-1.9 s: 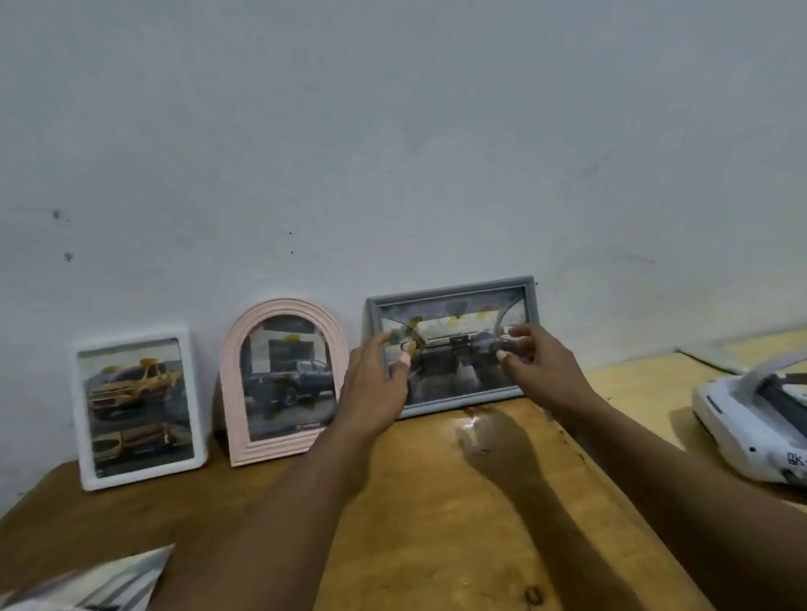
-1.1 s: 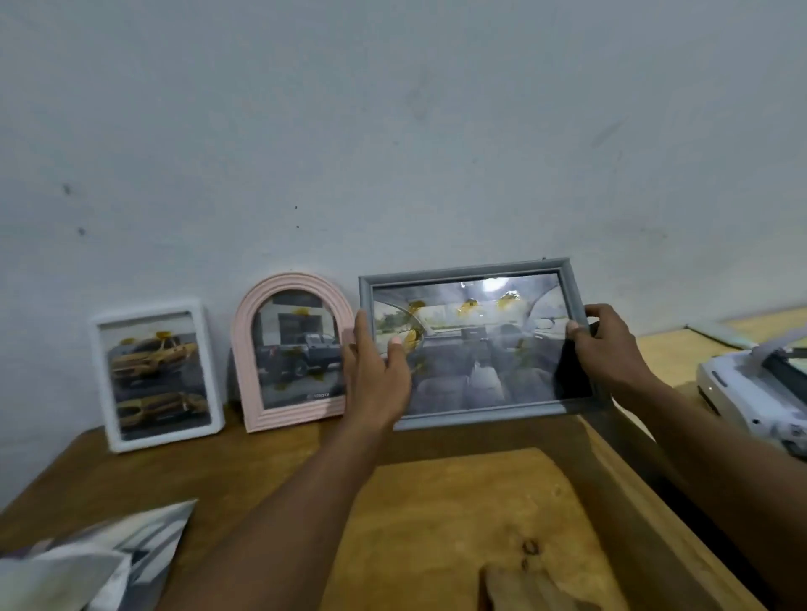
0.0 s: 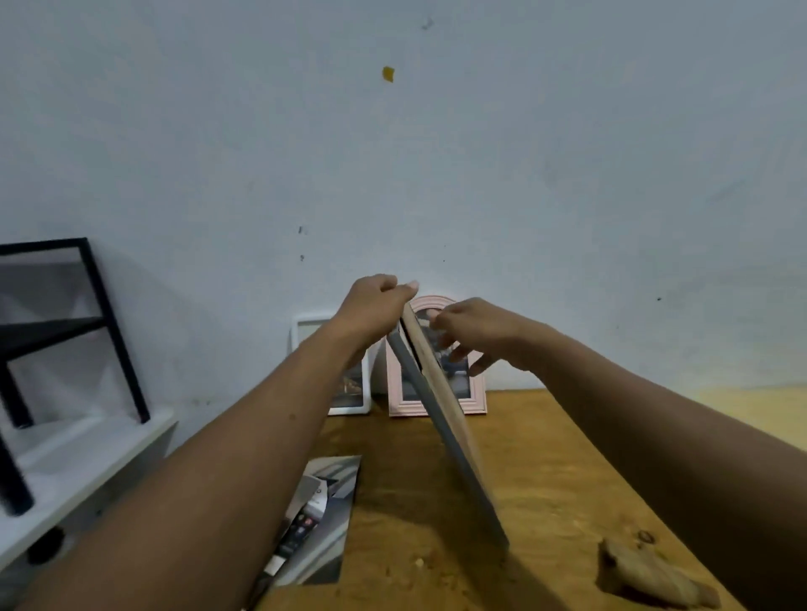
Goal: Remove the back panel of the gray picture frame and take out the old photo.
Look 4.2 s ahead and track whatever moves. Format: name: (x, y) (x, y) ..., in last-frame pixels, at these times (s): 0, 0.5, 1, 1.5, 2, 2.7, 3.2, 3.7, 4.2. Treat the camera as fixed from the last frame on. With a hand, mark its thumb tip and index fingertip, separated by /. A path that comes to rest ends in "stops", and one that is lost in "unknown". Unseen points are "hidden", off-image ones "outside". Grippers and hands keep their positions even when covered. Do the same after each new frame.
gray picture frame: (444, 422) (502, 474) (513, 471) stops
brown back panel: (448, 403) (504, 454) (508, 467) (509, 465) (512, 462) (511, 408) (503, 415) (501, 445) (513, 603)
left hand: (414, 279)/(405, 282) (409, 414)/(404, 404) (409, 426)/(409, 419) (403, 429)/(409, 415) (402, 436)/(394, 413) (424, 484)/(427, 450) (429, 389)/(417, 358) (392, 425)/(390, 400) (369, 597)/(367, 551)
right hand: (430, 319)/(430, 337) (436, 475)/(460, 450) (419, 497)/(458, 462) (423, 486)/(434, 482) (429, 469)/(425, 453) (453, 410)/(450, 390) (485, 394)/(500, 375) (562, 422)/(592, 412) (584, 593)/(615, 569)

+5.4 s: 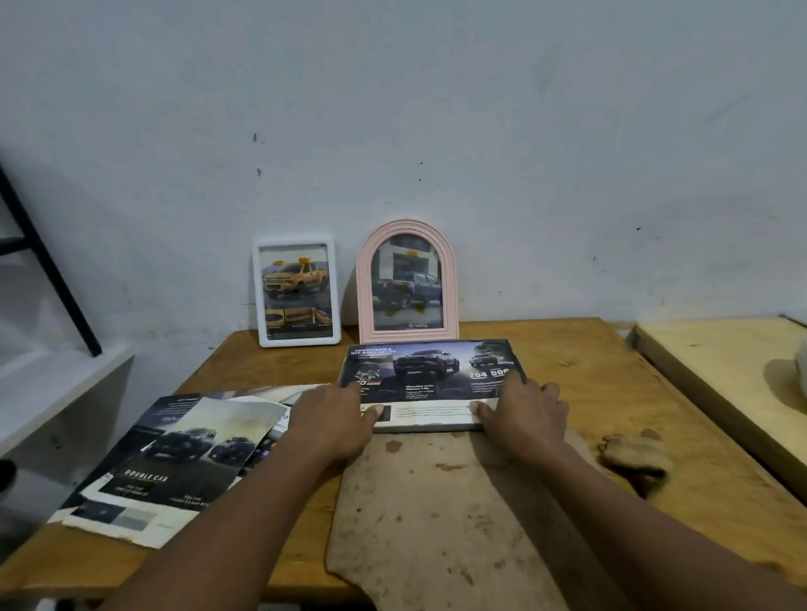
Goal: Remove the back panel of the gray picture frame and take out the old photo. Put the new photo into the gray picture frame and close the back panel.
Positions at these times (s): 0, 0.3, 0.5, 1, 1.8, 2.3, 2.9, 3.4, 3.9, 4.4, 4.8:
purple car advertisement photo: (431, 382) (417, 373) (441, 348) (631, 349) (595, 373) stops
Hilux Travo truck photo: (208, 422) (208, 422) (208, 422) (208, 422) (208, 422) (208, 422) (208, 422) (210, 404) (361, 332) (421, 380) (410, 383)
left hand: (381, 406)/(362, 394) (374, 395)/(349, 379) (408, 380)/(392, 350) (587, 393)/(571, 381) (563, 385)/(539, 383) (404, 364)/(392, 352) (262, 448)/(260, 419) (260, 443)/(258, 407) (310, 382)/(303, 354) (362, 390)/(356, 390) (359, 385)/(346, 374)
right hand: (475, 397)/(505, 382) (480, 392)/(478, 357) (511, 360)/(497, 329) (725, 344)/(706, 333) (622, 391)/(623, 387) (426, 356)/(424, 343) (286, 430)/(288, 381) (283, 367)/(262, 339) (420, 286)/(405, 266) (480, 354)/(468, 340) (443, 374)/(450, 361)

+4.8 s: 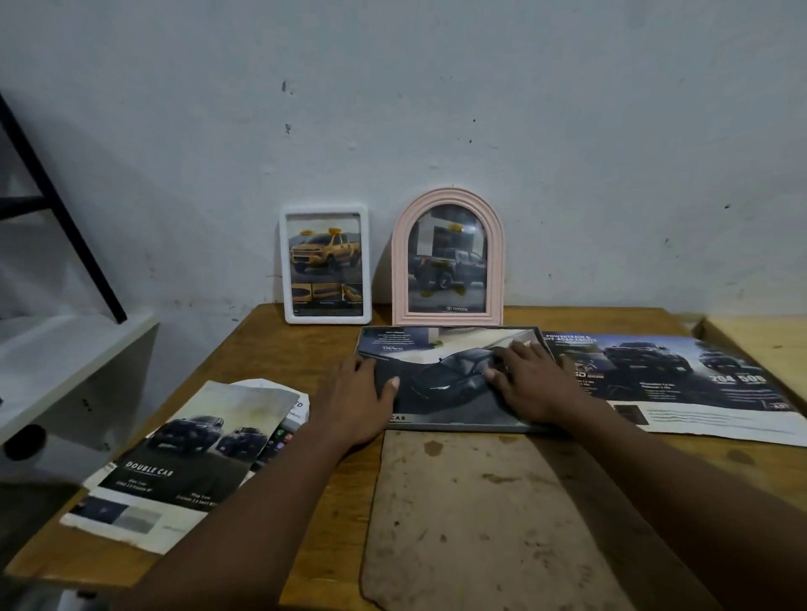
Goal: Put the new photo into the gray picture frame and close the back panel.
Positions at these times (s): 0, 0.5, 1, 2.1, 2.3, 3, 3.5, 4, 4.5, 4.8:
brown back panel: (511, 519) (511, 519) (511, 519) (479, 405) (463, 384) (450, 376) stops
Hilux Travo truck photo: (451, 377) (451, 376) (459, 393) hidden hidden hidden hidden hidden hidden hidden
left hand: (394, 374)/(378, 360) (393, 378)/(376, 353) (426, 446)/(398, 393) (422, 400)/(414, 379) (411, 376)/(405, 364) (411, 366)/(405, 354) (408, 366)/(398, 353) (417, 379)/(394, 349) (434, 411)/(398, 346) (434, 412)/(402, 355)
right hand: (488, 367)/(493, 351) (494, 357)/(498, 341) (591, 452)/(601, 411) (554, 399)/(559, 394) (522, 366)/(531, 371) (507, 354)/(517, 367) (518, 370)/(530, 369) (495, 377)/(509, 365) (500, 418)/(498, 361) (498, 407)/(498, 364)

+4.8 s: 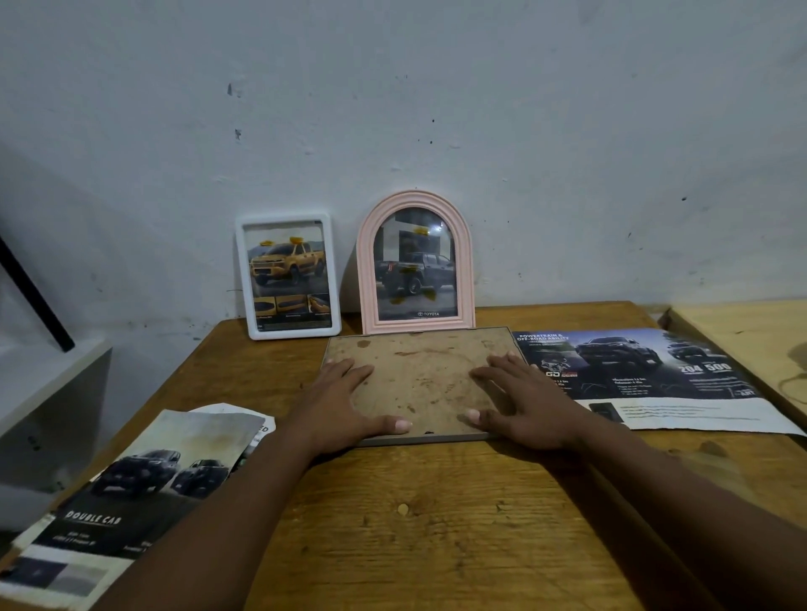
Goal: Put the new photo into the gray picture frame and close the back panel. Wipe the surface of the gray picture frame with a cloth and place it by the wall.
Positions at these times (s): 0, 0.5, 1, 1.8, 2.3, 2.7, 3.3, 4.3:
gray picture frame: (422, 384) (422, 384) (422, 384) (506, 346) (440, 317) (398, 355) (422, 414) (422, 411)
brown back panel: (422, 382) (422, 382) (422, 382) (507, 327) hidden hidden hidden hidden
Hilux Travo truck photo: hidden hidden hidden hidden hidden (392, 345) (422, 417) (421, 410)
small brown cloth: (716, 469) (716, 469) (716, 469) (716, 469) (716, 469) (716, 469) (716, 469) (650, 446)
left hand: (407, 426)/(373, 366) (407, 395)/(372, 360) (399, 389)/(369, 361) (481, 363)/(455, 345) (465, 111)/(432, 89) (289, 256)/(317, 219) (355, 425)/(328, 388) (546, 422)/(522, 373)
right hand: (472, 417)/(472, 369) (462, 409)/(476, 358) (491, 371)/(511, 346) (621, 212)/(610, 216) (511, 33)/(465, 94) (441, 291)/(436, 303) (484, 419)/(501, 393) (637, 414)/(629, 430)

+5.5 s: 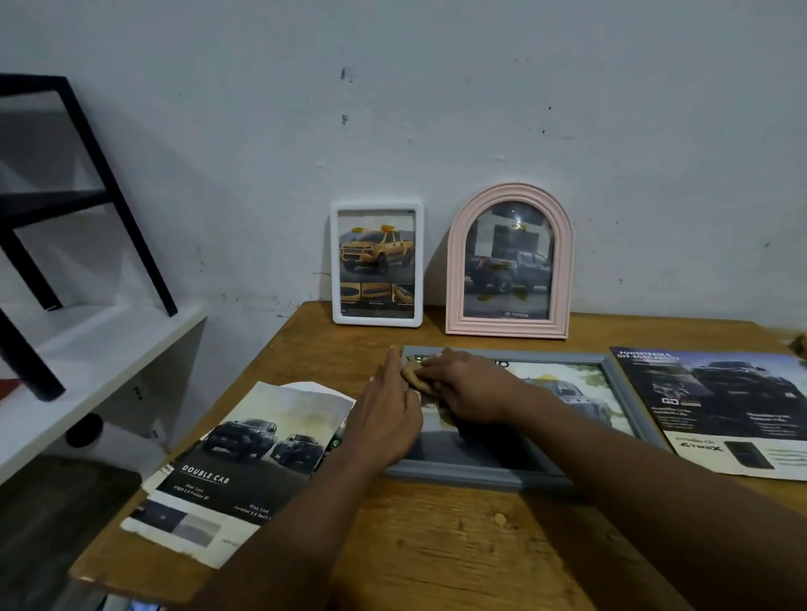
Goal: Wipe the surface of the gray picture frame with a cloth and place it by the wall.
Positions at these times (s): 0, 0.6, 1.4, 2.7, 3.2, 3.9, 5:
small brown cloth: (420, 375) (483, 369) (441, 381) (438, 428) (601, 427) (439, 447) (598, 377)
left hand: (413, 385)/(397, 339) (431, 381)/(406, 355) (423, 361)/(395, 351) (428, 352)/(403, 352) (442, 366)/(402, 353) (434, 360)/(409, 358) (590, 411)/(567, 379)
right hand: (437, 383)/(419, 377) (493, 375)/(482, 366) (445, 390)/(450, 382) (431, 440)/(430, 422) (609, 429)/(612, 425) (442, 446)/(435, 449) (596, 393)/(593, 364)

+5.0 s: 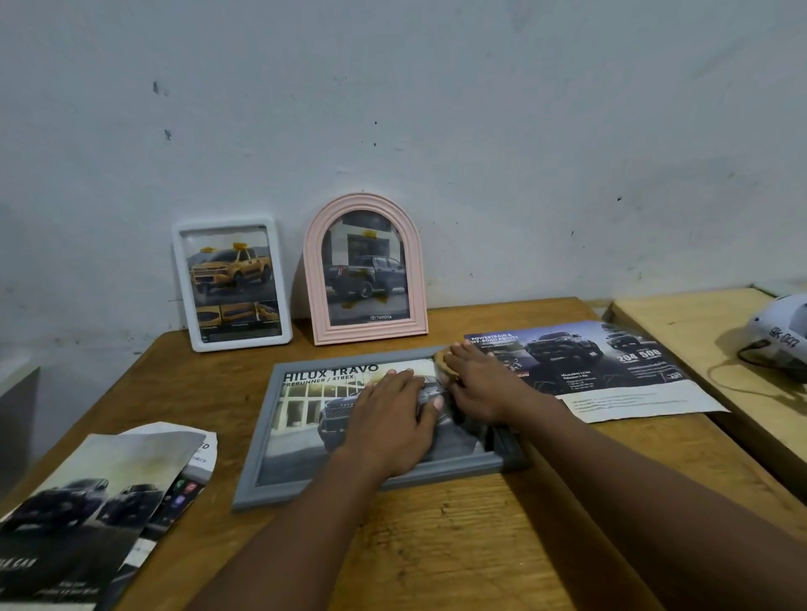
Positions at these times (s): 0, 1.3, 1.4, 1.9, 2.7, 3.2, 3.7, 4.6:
small brown cloth: (449, 364) (375, 387) (311, 402) (261, 505) (443, 447) (235, 390) (272, 397) (248, 460)
left hand: (436, 397)/(422, 371) (293, 417)/(292, 394) (266, 436)/(274, 412) (263, 430)/(270, 418) (268, 431)/(264, 417) (222, 413)/(219, 386) (274, 399)/(285, 398) (256, 485)/(272, 462)
right hand: (447, 380)/(447, 353) (364, 373)/(358, 390) (304, 394)/(303, 412) (252, 535)/(258, 465) (459, 453)/(440, 440) (238, 381)/(246, 402) (380, 411)/(392, 387) (380, 419)/(395, 392)

